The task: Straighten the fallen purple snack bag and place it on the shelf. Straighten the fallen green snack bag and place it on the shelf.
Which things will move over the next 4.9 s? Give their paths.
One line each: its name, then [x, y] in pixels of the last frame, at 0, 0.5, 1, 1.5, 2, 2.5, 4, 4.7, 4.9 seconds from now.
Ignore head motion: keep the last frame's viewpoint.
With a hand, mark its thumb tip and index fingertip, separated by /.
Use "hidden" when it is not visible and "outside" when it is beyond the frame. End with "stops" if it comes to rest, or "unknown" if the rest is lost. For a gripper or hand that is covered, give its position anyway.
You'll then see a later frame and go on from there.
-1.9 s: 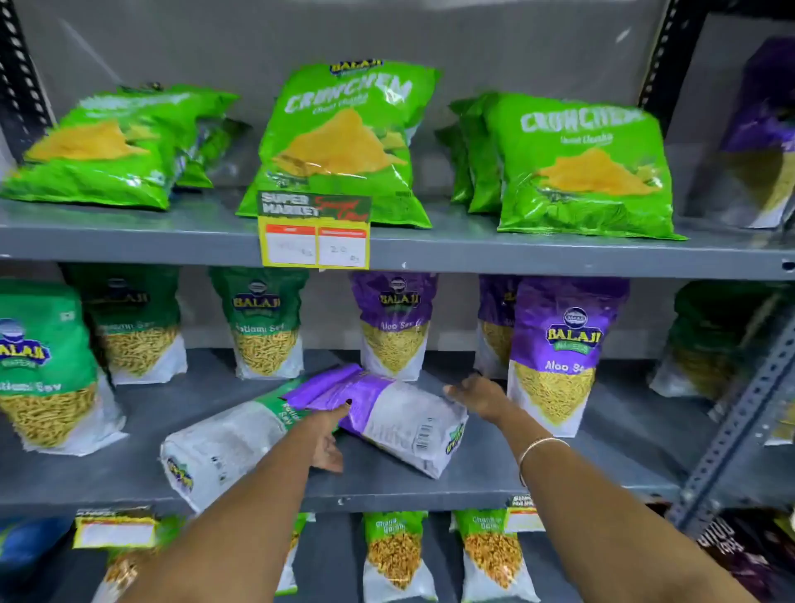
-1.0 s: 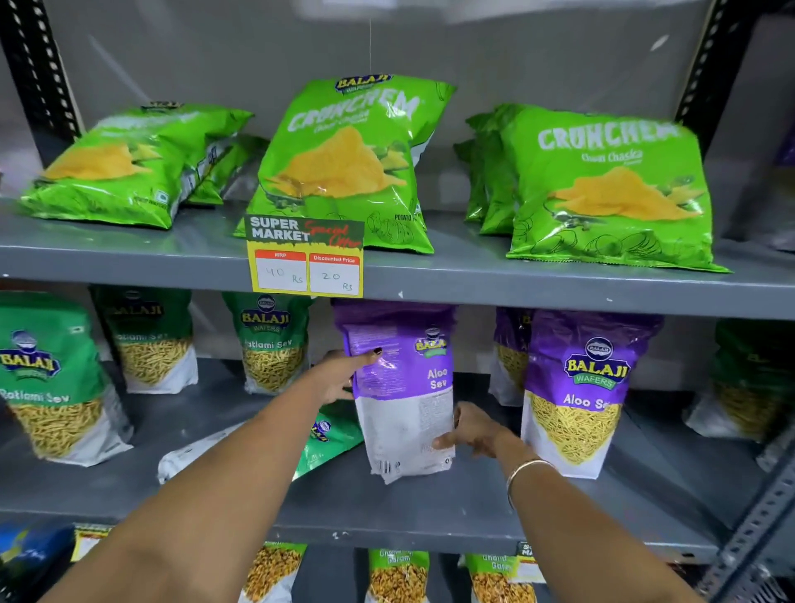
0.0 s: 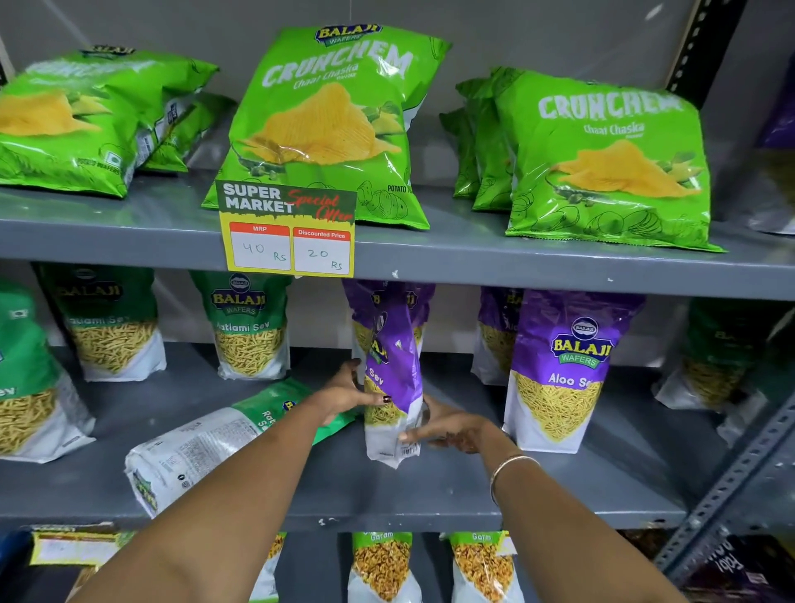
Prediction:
purple Aloo Sev snack bag: [391, 375] [407, 368] [399, 366] [405, 362] stops
green Ratlami Sev snack bag: [224, 443] [224, 443] [224, 443] [223, 455] [167, 447] [177, 361] [207, 372] [217, 360] [219, 360]
left hand: [386, 410]/[368, 376] [383, 406]/[364, 381] [387, 407]/[356, 386] [215, 403]/[222, 403] [181, 442]/[169, 439] [191, 413]/[193, 385] [197, 406]/[204, 384] [193, 410]/[177, 402] [116, 438]/[81, 458]
right hand: [398, 447]/[395, 410] [434, 416]/[434, 391] [423, 416]/[418, 392] [333, 441]/[341, 461] [291, 407]/[286, 410] [255, 339]/[262, 326] [225, 421]/[257, 387] [227, 422]/[261, 390] [222, 472]/[238, 469]

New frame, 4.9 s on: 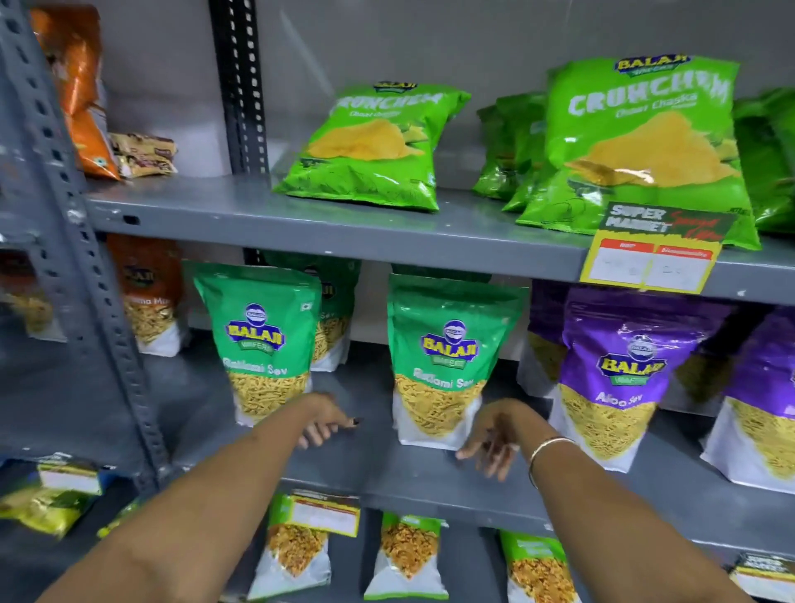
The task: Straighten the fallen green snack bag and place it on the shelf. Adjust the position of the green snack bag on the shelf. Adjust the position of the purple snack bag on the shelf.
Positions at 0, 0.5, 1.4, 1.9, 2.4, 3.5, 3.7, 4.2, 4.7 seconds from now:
purple Aloo Sev snack bag: [624, 375] [624, 375] [624, 375] [624, 375] [624, 375] [624, 375] [624, 375] [624, 375] [609, 382]
green Ratlami Sev snack bag: [446, 361] [446, 361] [446, 361] [446, 361] [447, 360] [448, 399] [447, 398] [433, 400] [433, 400]
green Ratlami Sev snack bag: [262, 344] [275, 346] [268, 375] [249, 380] stops
left hand: [355, 422]/[334, 436] [247, 414]/[243, 385] [235, 451]/[230, 411] [267, 486]/[245, 498] [422, 422]/[399, 396] [416, 461]/[391, 426] [415, 460]/[393, 426] [415, 503]/[397, 520] [601, 441]/[551, 411]
right hand: [458, 465]/[469, 464] [269, 409]/[296, 383] [253, 444]/[288, 411] [371, 457]/[390, 466] [444, 423]/[465, 397] [449, 467]/[469, 431] [444, 465]/[470, 429] [513, 467]/[548, 439] [625, 443]/[639, 415]

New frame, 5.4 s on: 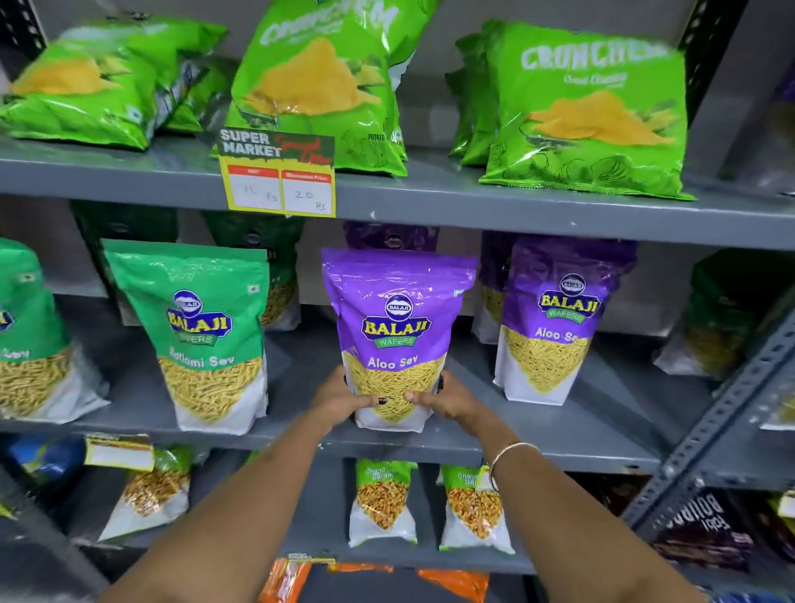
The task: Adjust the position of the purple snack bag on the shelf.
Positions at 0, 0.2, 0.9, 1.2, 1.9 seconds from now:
purple Aloo Sev snack bag: [555, 321] [555, 321] [555, 321] [548, 322] [544, 347]
left hand: [388, 402]/[362, 377] [385, 408]/[360, 383] [408, 390]/[361, 348] [518, 388]/[490, 345] [548, 414]/[512, 408]
right hand: [404, 400]/[410, 376] [401, 405]/[413, 383] [440, 396]/[467, 383] [543, 381]/[578, 371] [576, 411]/[578, 385]

